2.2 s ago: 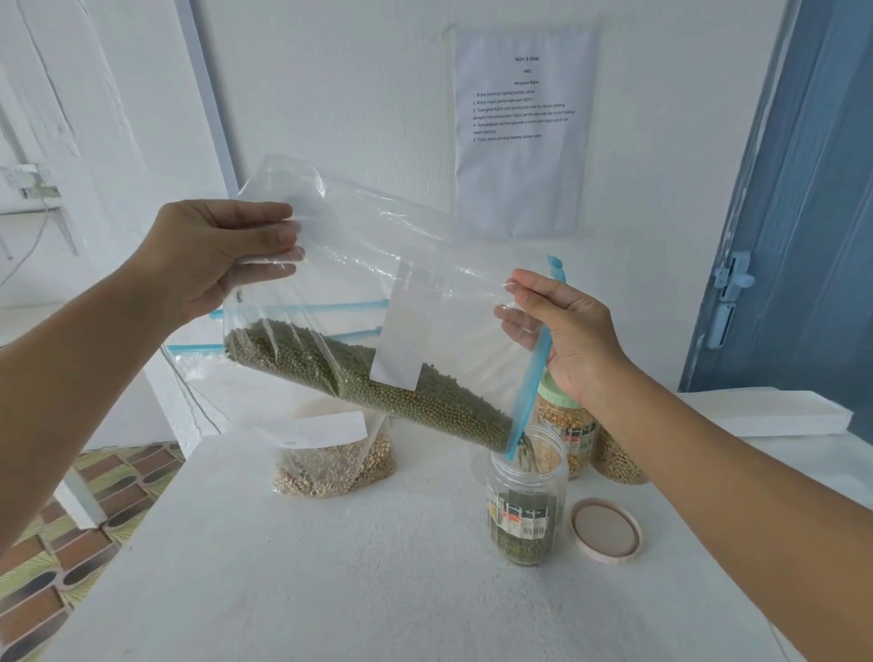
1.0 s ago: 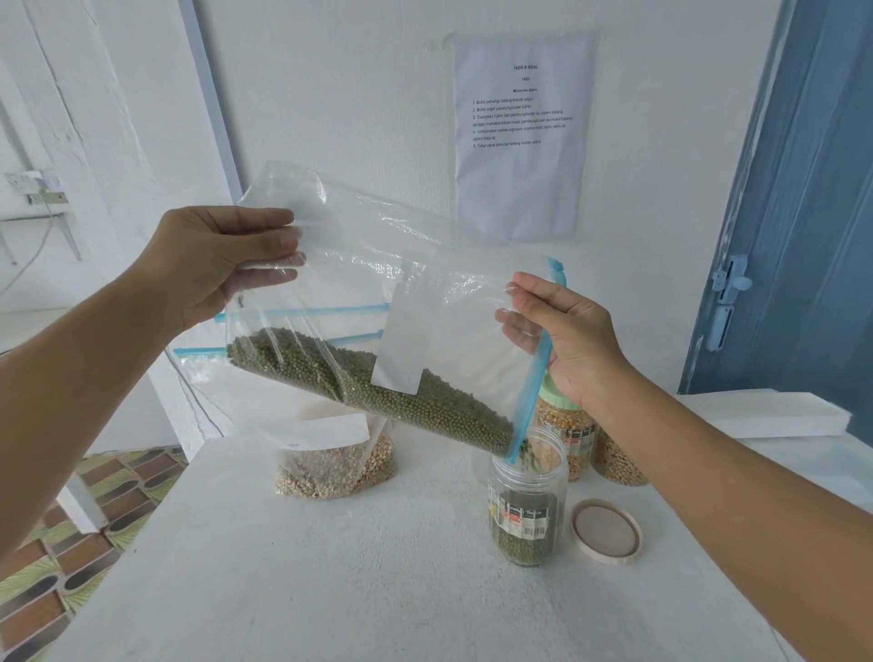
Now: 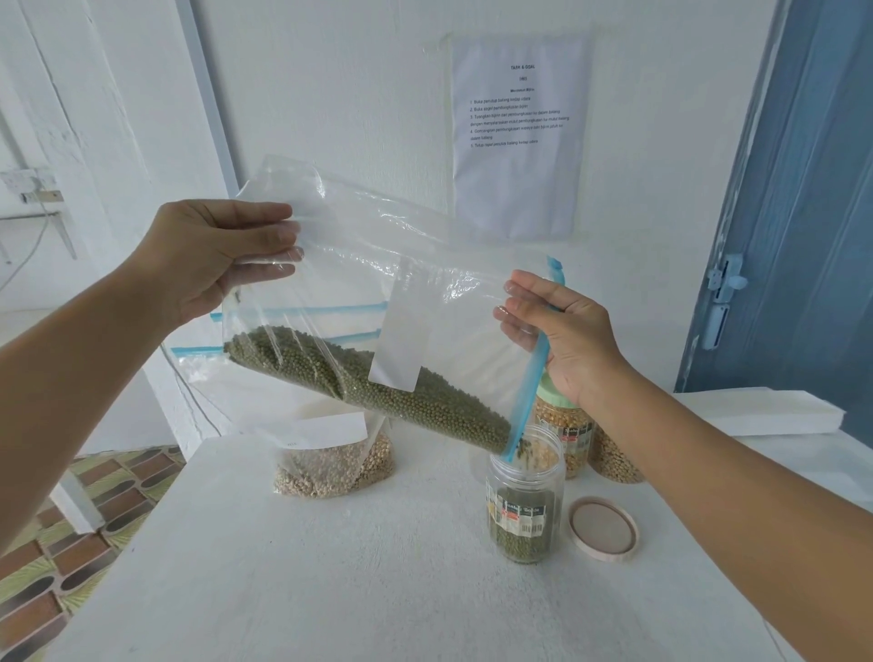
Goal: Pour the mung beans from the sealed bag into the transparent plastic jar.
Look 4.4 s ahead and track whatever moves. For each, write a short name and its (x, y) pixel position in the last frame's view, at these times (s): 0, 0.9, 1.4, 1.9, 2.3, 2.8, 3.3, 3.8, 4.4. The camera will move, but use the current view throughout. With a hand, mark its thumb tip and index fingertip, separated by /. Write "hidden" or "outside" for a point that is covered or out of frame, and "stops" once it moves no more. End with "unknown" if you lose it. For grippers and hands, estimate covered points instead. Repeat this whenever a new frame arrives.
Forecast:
left hand: (283, 237)/(287, 216) (295, 239)/(298, 220) (298, 237)/(300, 217) (299, 238)/(301, 217) (300, 241)/(302, 220) (300, 240)/(300, 219) (295, 227)/(296, 206) stops

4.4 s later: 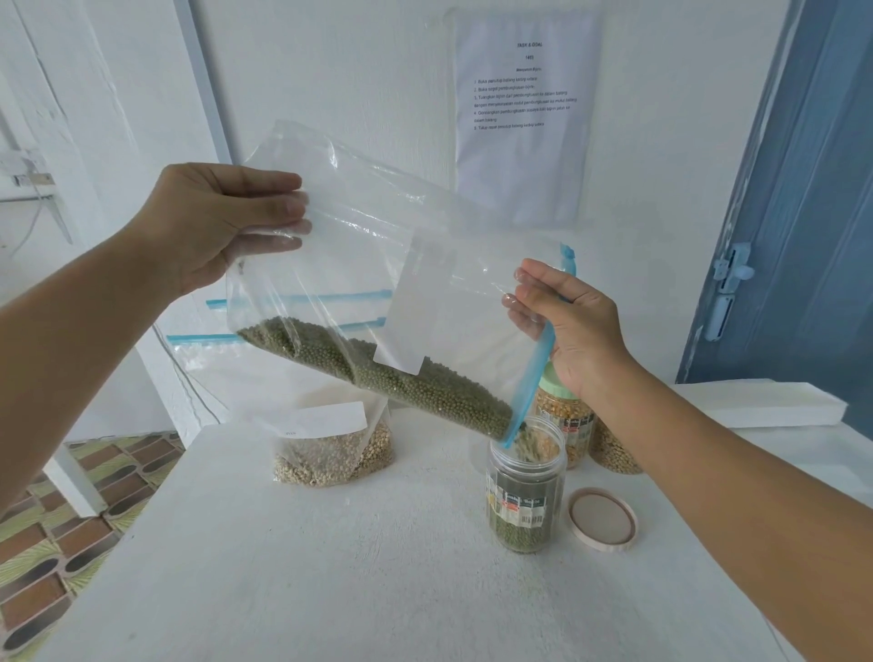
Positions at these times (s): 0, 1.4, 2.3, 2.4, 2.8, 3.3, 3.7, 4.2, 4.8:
left hand: (295, 209)/(297, 185) (300, 201)/(302, 179) (303, 192)/(302, 168) (303, 192)/(303, 168) (301, 195)/(302, 171) (297, 200)/(298, 176) (296, 203)/(294, 176) (302, 196)/(302, 170) (312, 196)/(312, 169)

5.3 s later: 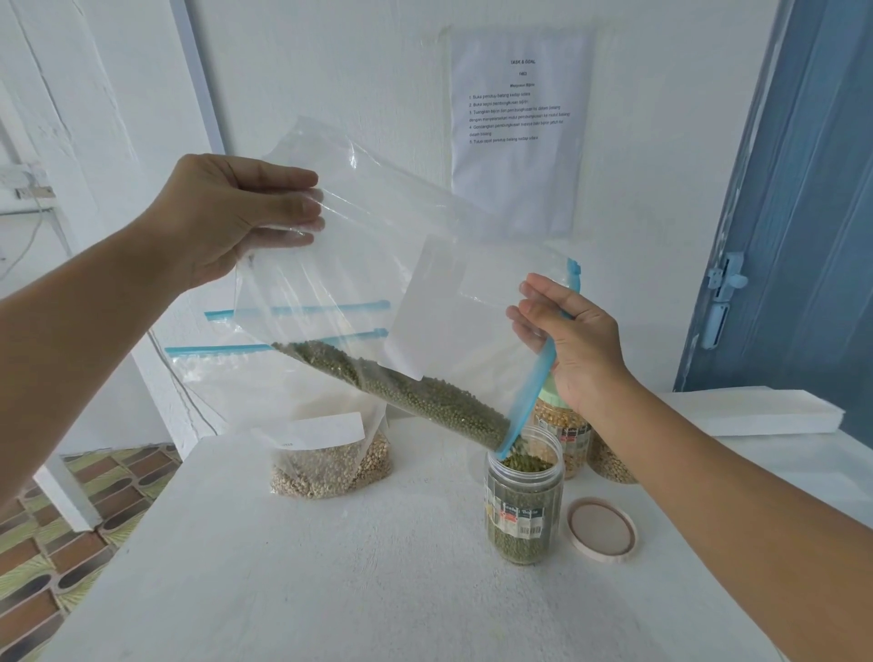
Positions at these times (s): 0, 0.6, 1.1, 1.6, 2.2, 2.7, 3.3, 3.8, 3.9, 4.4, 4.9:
clear zip bag of mung beans: (405, 292) (407, 287) (410, 284) (406, 281) (405, 281) (404, 278) (404, 280) (409, 279) (410, 282) (417, 281) (405, 311)
left hand: (312, 209)/(311, 184) (314, 203)/(314, 177) (316, 201)/(315, 174) (310, 198)/(309, 171) (309, 198)/(307, 171) (307, 196)/(304, 169) (309, 200)/(308, 172) (317, 199)/(316, 171) (319, 202)/(318, 174) (325, 198)/(323, 172) (294, 257)/(291, 230)

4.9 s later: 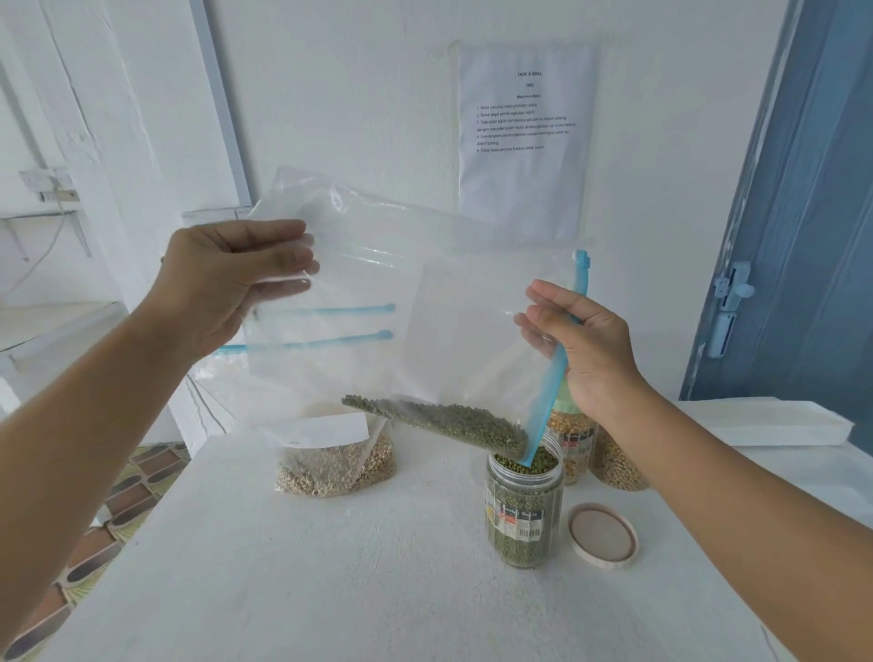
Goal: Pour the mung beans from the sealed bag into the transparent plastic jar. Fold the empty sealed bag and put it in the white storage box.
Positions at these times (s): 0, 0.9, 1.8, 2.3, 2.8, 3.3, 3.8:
clear zip bag of mung beans: (409, 314) (386, 410) (384, 474) (383, 464) (377, 463) (379, 460) (373, 453)
left hand: (304, 259)/(301, 234) (359, 403)/(373, 373) (396, 389)/(411, 381) (381, 384)/(396, 376) (371, 385)/(387, 374) (368, 386)/(377, 374) (349, 394)/(360, 373)
right hand: (530, 313)/(535, 291) (476, 362)/(464, 342) (512, 442)/(484, 407) (521, 461)/(480, 421) (530, 456)/(477, 411) (536, 440)/(467, 408) (532, 429)/(450, 409)

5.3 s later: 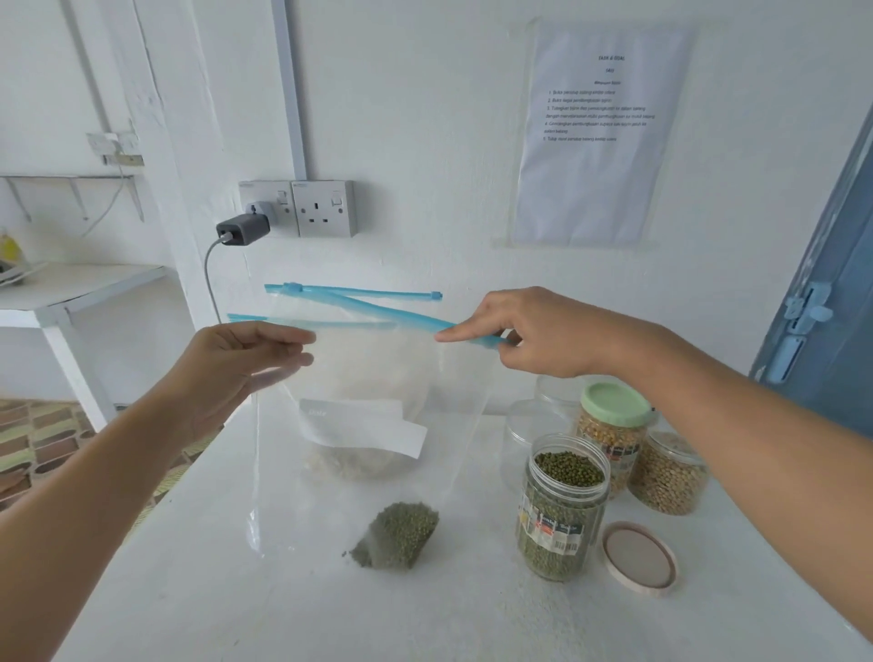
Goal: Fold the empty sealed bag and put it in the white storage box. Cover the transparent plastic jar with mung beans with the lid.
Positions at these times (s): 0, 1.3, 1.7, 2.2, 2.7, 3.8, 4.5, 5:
clear zip bag of mung beans: (362, 423) (342, 417) (341, 418) (317, 424) stops
pale pink jar lid: (638, 558) (638, 558) (638, 558) (638, 558) (638, 558) (630, 473) (570, 465) (576, 467)
left hand: (293, 354)/(306, 342) (251, 376)/(266, 358) (271, 378)/(268, 347) (504, 461)/(460, 389) (618, 512)/(556, 429) (608, 518)/(556, 436) (591, 532)/(559, 451) (594, 532)/(558, 452)
right hand: (503, 345)/(435, 337) (424, 366)/(407, 352) (419, 370)/(409, 347) (516, 413)/(544, 383) (650, 510)/(653, 483) (623, 485)/(630, 450) (554, 483)/(547, 429) (564, 487)/(584, 453)

